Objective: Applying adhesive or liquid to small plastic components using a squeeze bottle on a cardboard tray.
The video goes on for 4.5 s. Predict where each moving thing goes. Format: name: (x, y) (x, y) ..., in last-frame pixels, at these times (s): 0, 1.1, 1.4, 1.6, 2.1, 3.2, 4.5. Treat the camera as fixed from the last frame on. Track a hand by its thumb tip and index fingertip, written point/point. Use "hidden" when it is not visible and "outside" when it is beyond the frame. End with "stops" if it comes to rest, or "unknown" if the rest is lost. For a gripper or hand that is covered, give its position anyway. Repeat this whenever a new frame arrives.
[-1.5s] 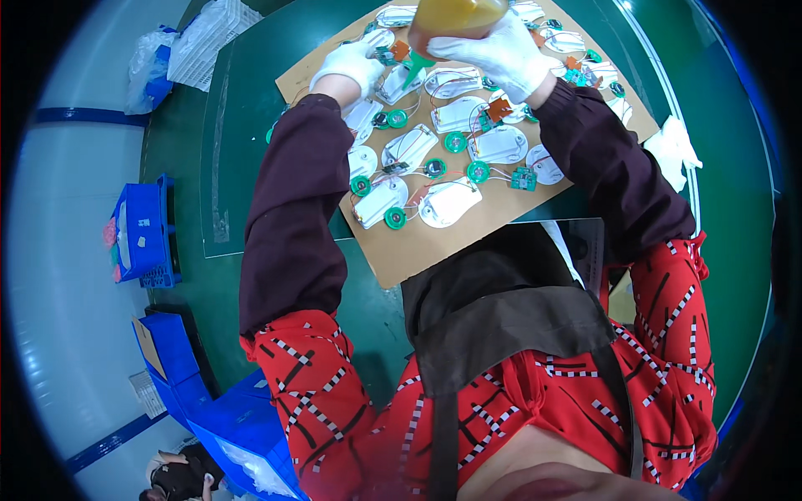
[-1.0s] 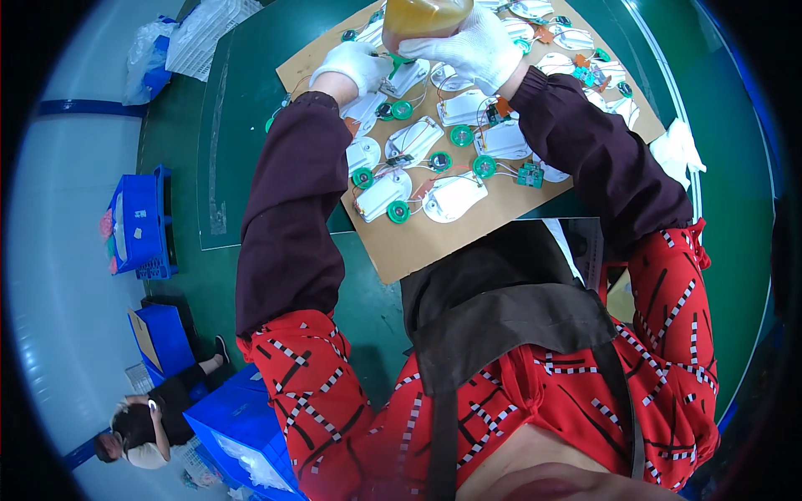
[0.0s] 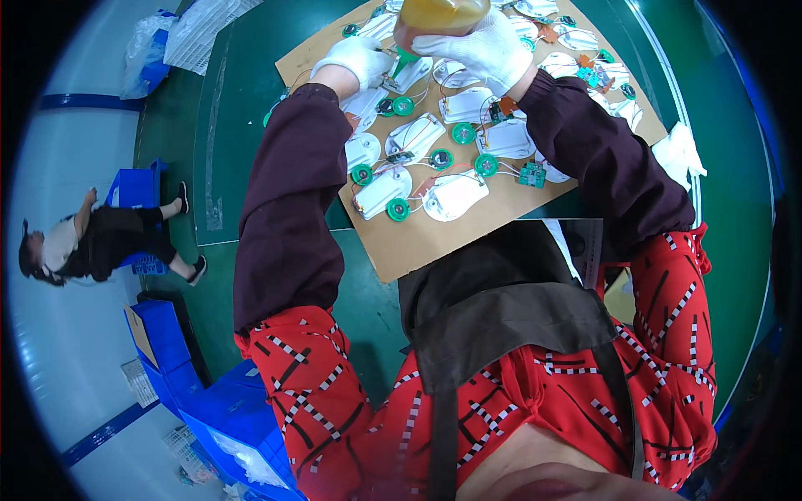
amber squeeze bottle with green nozzle: (437, 18) (454, 19) (452, 21) (450, 21) (454, 21) (453, 20) (639, 11)
white plastic component with wired board and green speaker: (410, 73) (414, 85) (414, 80) (412, 80) (414, 78) (404, 76) (396, 82)
left hand: (384, 73)/(386, 66) (407, 101)/(396, 79) (408, 86)/(395, 73) (418, 87)/(394, 71) (417, 83)/(396, 72) (395, 90)/(389, 74) (393, 34)/(379, 38)
right hand: (414, 46)/(408, 15) (432, 57)/(436, 20) (430, 55)/(437, 19) (428, 56)/(436, 18) (430, 57)/(433, 23) (429, 58)/(436, 7) (644, 27)/outside

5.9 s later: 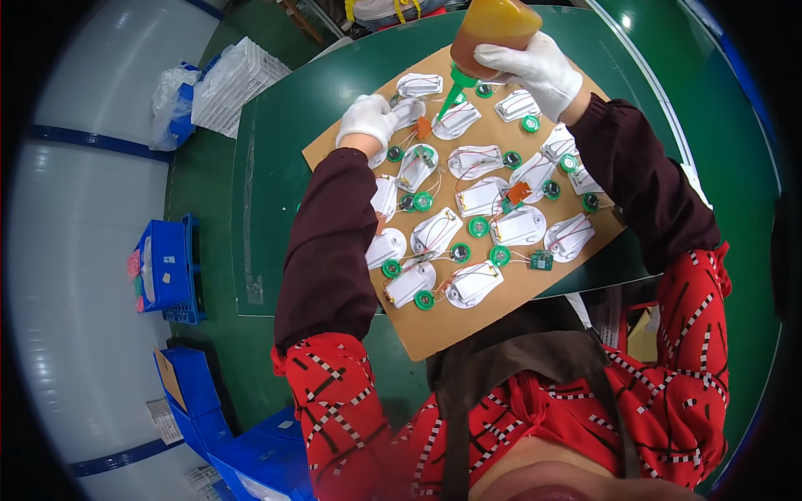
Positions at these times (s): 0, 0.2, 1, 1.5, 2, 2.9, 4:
amber squeeze bottle with green nozzle: (491, 35) (454, 39) (404, 56) (418, 57) (420, 53) hidden (570, 5)
left hand: (392, 116)/(384, 115) (384, 113)/(379, 116) (383, 110)/(378, 110) (383, 110)/(378, 110) (381, 109)/(379, 110) (382, 111)/(378, 110) (434, 87)/(414, 88)
right hand: (479, 56)/(477, 41) (442, 68)/(436, 41) (386, 88)/(391, 48) (402, 89)/(407, 56) (405, 84)/(409, 54) outside (559, 12)/(547, 4)

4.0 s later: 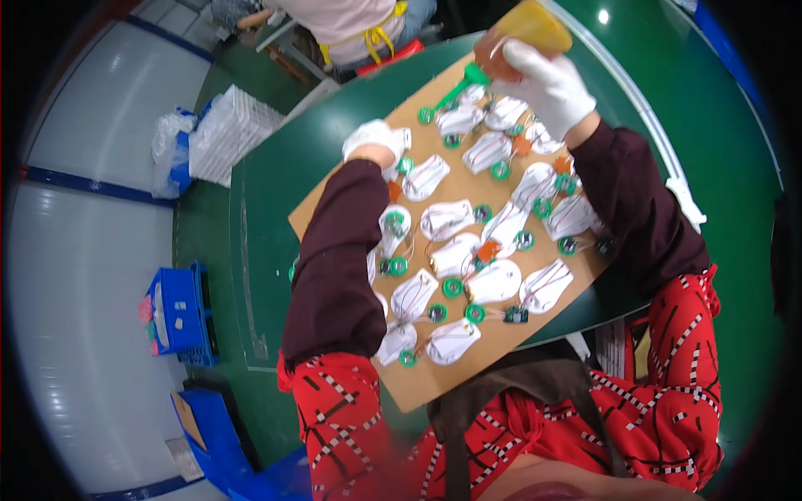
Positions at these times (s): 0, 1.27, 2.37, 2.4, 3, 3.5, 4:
amber squeeze bottle with green nozzle: (520, 40) (462, 43) (422, 67) (419, 68) (408, 82) (421, 80) (422, 80)
left hand: (407, 139)/(390, 141) (404, 136)/(389, 140) (387, 146)/(379, 149) (385, 144)/(379, 148) (380, 151)/(379, 154) (377, 153)/(376, 154) (391, 159)/(384, 148)
right hand: (508, 53)/(498, 42) (440, 63)/(441, 42) (403, 94)/(406, 58) (398, 97)/(402, 54) (389, 113)/(392, 65) (403, 101)/(410, 71) (403, 102)/(411, 91)

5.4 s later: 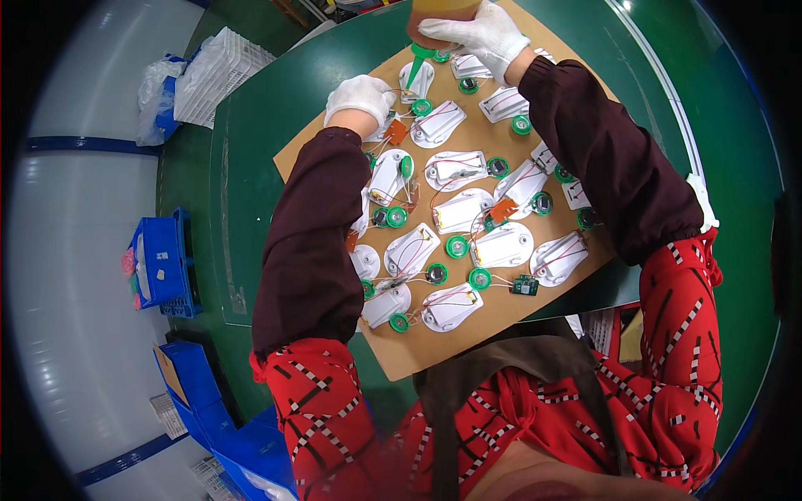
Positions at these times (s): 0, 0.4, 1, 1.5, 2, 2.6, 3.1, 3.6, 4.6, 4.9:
amber squeeze bottle with green nozzle: (442, 15) (472, 19) (611, 55) (556, 57) (510, 66) (479, 65) (474, 64) (490, 68) stops
left hand: (390, 96)/(386, 96) (394, 94)/(389, 95) (417, 114)/(417, 101) (408, 126)/(407, 116) (416, 108)/(411, 102) (439, 113)/(418, 99) (439, 122)/(419, 103) stops
right hand: (419, 30)/(425, 3) (448, 37)/(454, 16) (606, 51)/(585, 17) (543, 69)/(539, 43) (489, 86)/(491, 48) (458, 98)/(456, 58) (458, 101)/(451, 69) (472, 99)/(467, 66) stops

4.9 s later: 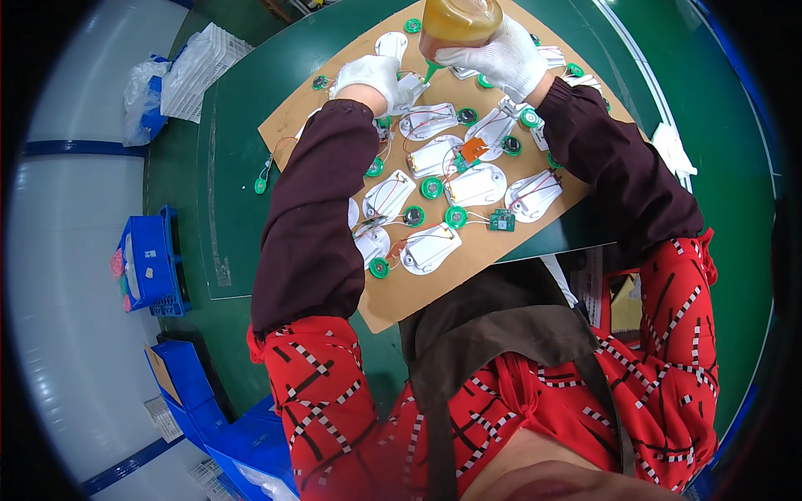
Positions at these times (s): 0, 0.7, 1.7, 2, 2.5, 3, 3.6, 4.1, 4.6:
amber squeeze bottle with green nozzle: (457, 25) (667, 135) (666, 154) (666, 156) (668, 156) (666, 150) (662, 149) (634, 116) (618, 110)
white plastic component with wired board and green speaker: (410, 91) (411, 101) (400, 82) (403, 76) (407, 78) (416, 80) (415, 82) (419, 73) (419, 73)
left hand: (412, 90)/(390, 76) (398, 81)/(387, 61) (378, 60)/(374, 52) (407, 76)/(389, 58) (379, 90)/(381, 86) (399, 87)/(397, 81) (397, 84)/(401, 77) (414, 110)/(416, 106) (408, 103)/(404, 98)
right hand: (437, 57)/(429, 24) (669, 137)/(656, 107) (670, 164)/(660, 134) (670, 165)/(661, 135) (670, 166)/(661, 136) (667, 160)/(658, 130) (664, 158)/(655, 127) (637, 130)/(626, 94) (615, 123)/(604, 87)

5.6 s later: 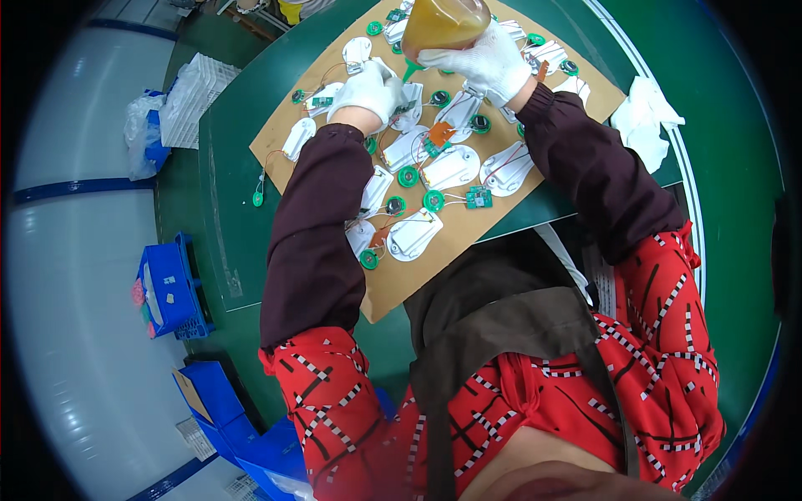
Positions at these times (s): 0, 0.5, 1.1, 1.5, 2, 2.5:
left hand: (400, 82)/(383, 80) (412, 95)/(387, 84) stops
right hand: (423, 61)/(430, 13) (419, 64)/(425, 14) (415, 67)/(412, 18) (432, 79)/(421, 39) (430, 78)/(429, 28) (428, 79)/(428, 29)

